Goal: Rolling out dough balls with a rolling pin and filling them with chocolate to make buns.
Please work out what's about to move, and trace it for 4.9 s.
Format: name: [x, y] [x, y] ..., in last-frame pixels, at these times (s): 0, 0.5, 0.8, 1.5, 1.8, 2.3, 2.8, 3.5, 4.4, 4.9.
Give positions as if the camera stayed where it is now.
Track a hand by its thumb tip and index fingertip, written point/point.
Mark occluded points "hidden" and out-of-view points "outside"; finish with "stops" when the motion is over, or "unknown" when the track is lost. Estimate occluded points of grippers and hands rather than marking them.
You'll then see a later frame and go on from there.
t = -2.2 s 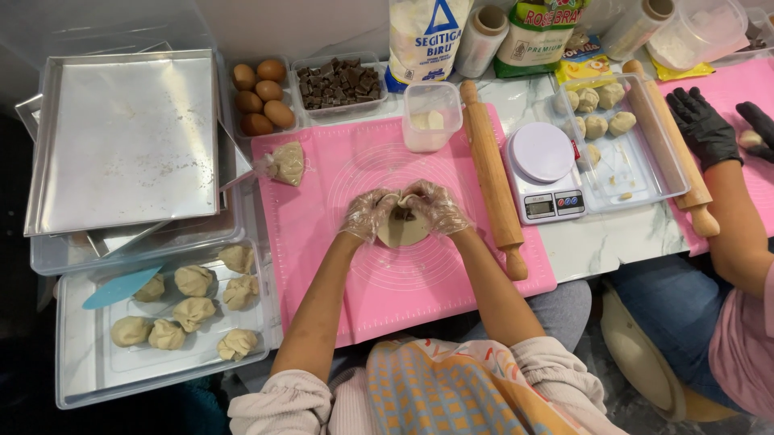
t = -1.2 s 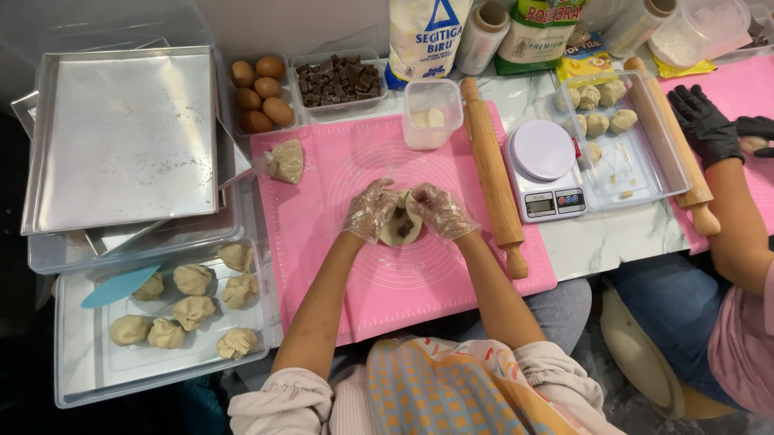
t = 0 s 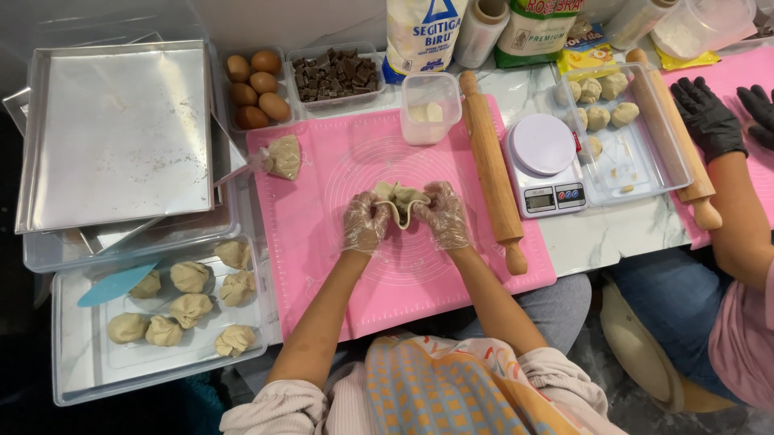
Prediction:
left hand: [385, 203]/[381, 202] [394, 202]/[394, 194] [392, 202]/[396, 186] [399, 195]/[400, 184] [395, 191]/[398, 183] [391, 203]/[395, 194] [393, 208]/[392, 199] [389, 204]/[386, 197] [388, 190]/[390, 185] [396, 216]/[390, 209]
right hand: [417, 205]/[425, 190] [408, 208]/[412, 192] [406, 210]/[403, 193] [404, 200]/[407, 189] [404, 228]/[403, 202] [409, 213]/[404, 207] [406, 212]/[407, 206] [401, 217]/[406, 200] [395, 215]/[393, 190] [402, 211]/[399, 191]

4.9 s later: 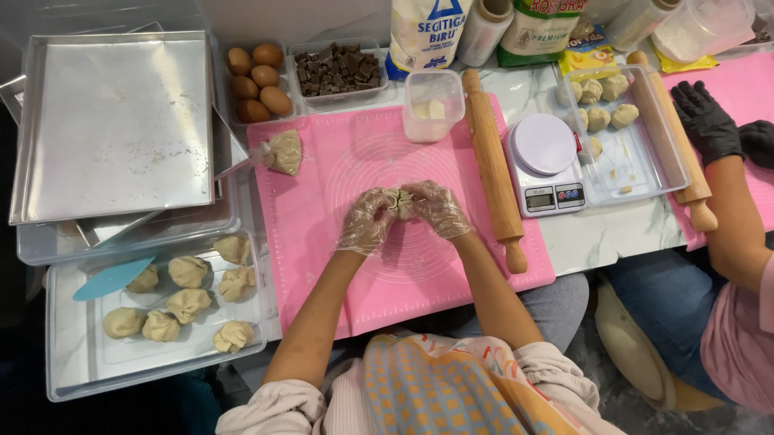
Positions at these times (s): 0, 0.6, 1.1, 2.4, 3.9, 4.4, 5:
chocolate-filled dough bun: [402, 203] [400, 207] [401, 207] [400, 208] [368, 170] [367, 170] [355, 168]
left hand: [397, 212]/[392, 205] [393, 205]/[394, 202] [363, 199]/[369, 181] [311, 195]/[341, 162] [360, 159]/[357, 153] [325, 159]/[356, 138] [339, 159]/[351, 153]
right hand: [404, 208]/[401, 187] [403, 207]/[398, 197] [421, 194]/[413, 183] [367, 263]/[367, 244] [366, 172]/[366, 164] [377, 169]/[377, 157] [378, 170]/[379, 160]

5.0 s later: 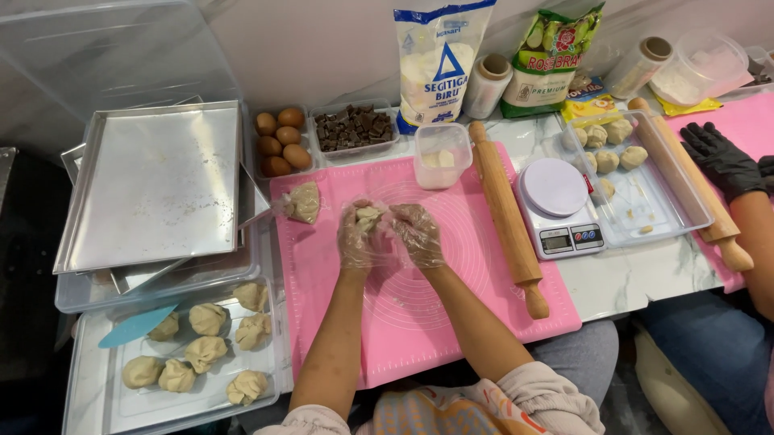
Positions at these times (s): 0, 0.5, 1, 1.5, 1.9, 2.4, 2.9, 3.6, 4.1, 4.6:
chocolate-filled dough bun: [369, 219] [380, 225] [387, 221] [405, 217] [394, 218] [372, 228] [398, 218] [404, 237] [392, 230] [392, 230]
left hand: [353, 210]/[365, 204] [383, 215]/[391, 215] [345, 212]/[381, 188] [396, 220]/[389, 196] [384, 211]/[387, 196] [366, 209]/[369, 211] [373, 215]/[390, 201] [317, 215]/[338, 188] [312, 212]/[342, 190] [307, 213]/[333, 194]
right hand: [390, 220]/[391, 211] [385, 232]/[385, 225] [393, 224]/[397, 209] [413, 210]/[413, 204] [398, 222]/[401, 207] [375, 233]/[372, 226] [405, 216]/[400, 195] [409, 216]/[408, 205] [377, 253]/[383, 239] [393, 234]/[390, 219]

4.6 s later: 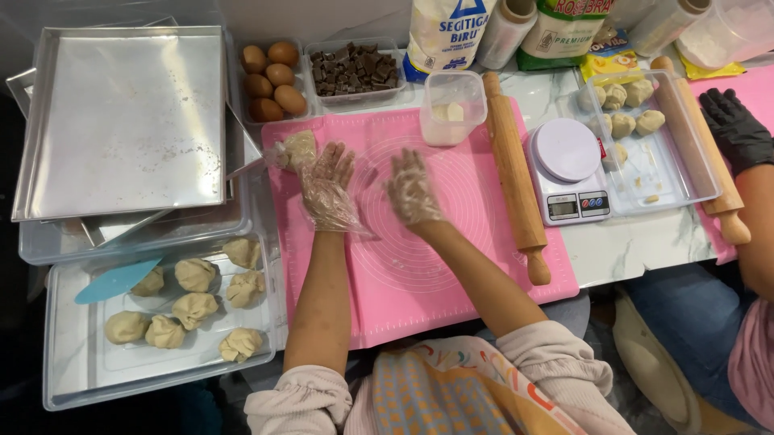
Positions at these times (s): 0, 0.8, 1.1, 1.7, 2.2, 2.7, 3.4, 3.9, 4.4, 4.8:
left hand: [303, 164]/[330, 144] [384, 173]/[391, 162] [415, 188]/[413, 187] [418, 193]/[422, 194] [444, 212]/[442, 209] [350, 163]/[370, 142] [317, 156]/[335, 131] [296, 162]/[315, 132] [283, 162]/[308, 132] [285, 162]/[312, 131]
right hand: [395, 192]/[392, 175] [410, 118]/[422, 91] [372, 129]/[420, 74] [446, 104]/[422, 52] [477, 108]/[446, 78] [453, 78]/[454, 72] [446, 122]/[443, 108] [473, 110]/[464, 107] [419, 145]/[411, 141] [435, 144]/[425, 138]

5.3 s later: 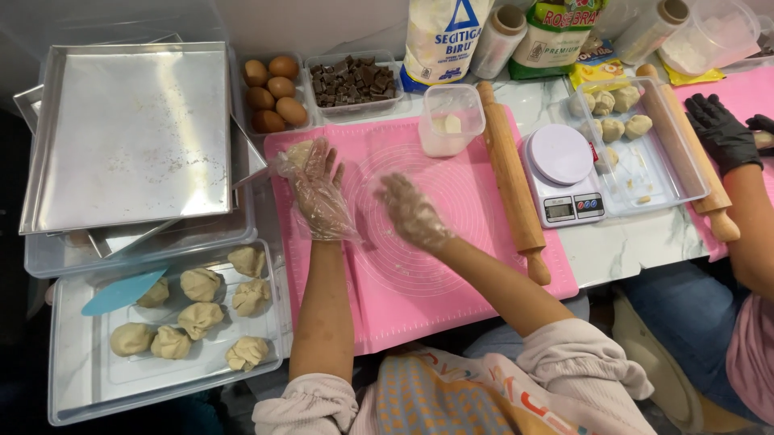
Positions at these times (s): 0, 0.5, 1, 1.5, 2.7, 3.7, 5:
chocolate-filled dough bun: [399, 198] [402, 200] [414, 217] [377, 195] [378, 187] [397, 176] [392, 181]
left hand: [293, 171]/[317, 142] [294, 172]/[324, 144] [305, 172]/[336, 146] [368, 168]/[383, 168] [365, 165]/[379, 162] [339, 167]/[376, 150] [357, 171]/[389, 165]
right hand: [389, 209]/[373, 192] [382, 215]/[382, 188] [409, 224]/[412, 189] [370, 211]/[372, 178] [386, 187]/[385, 173] [393, 185]/[395, 158] [395, 188]/[395, 160]

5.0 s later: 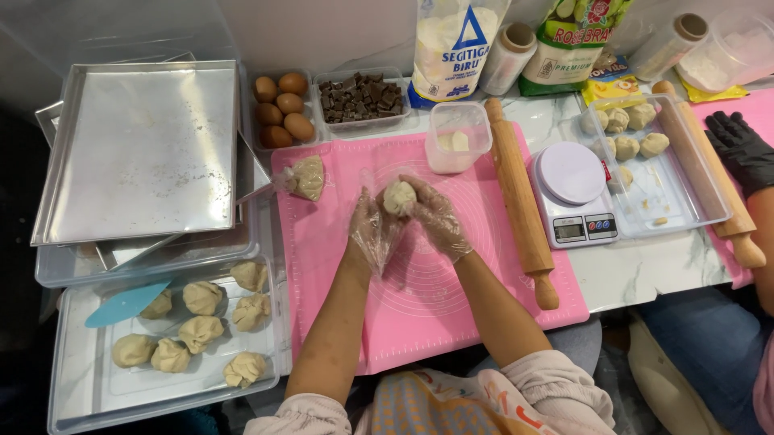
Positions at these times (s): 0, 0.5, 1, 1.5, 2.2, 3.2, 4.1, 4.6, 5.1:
chocolate-filled dough bun: [399, 198] [387, 198] [385, 211] [384, 207] [382, 211] [372, 207] [382, 206] [363, 208] [376, 210]
left hand: [364, 187]/[396, 182] [380, 193]/[385, 186] [381, 191]/[388, 192] [390, 190]/[396, 195] [389, 197]/[393, 199] [361, 185]/[377, 186] [377, 187]/[378, 186] [342, 182]/[369, 187] [371, 191]/[381, 197]
right hand: [402, 205]/[402, 177] [394, 212]/[391, 203] [393, 207]/[394, 198] [387, 221]/[385, 214] [387, 218]/[386, 209] [388, 215]/[386, 210] [383, 214]/[382, 209] [385, 220]/[381, 217] [380, 221]/[376, 219]

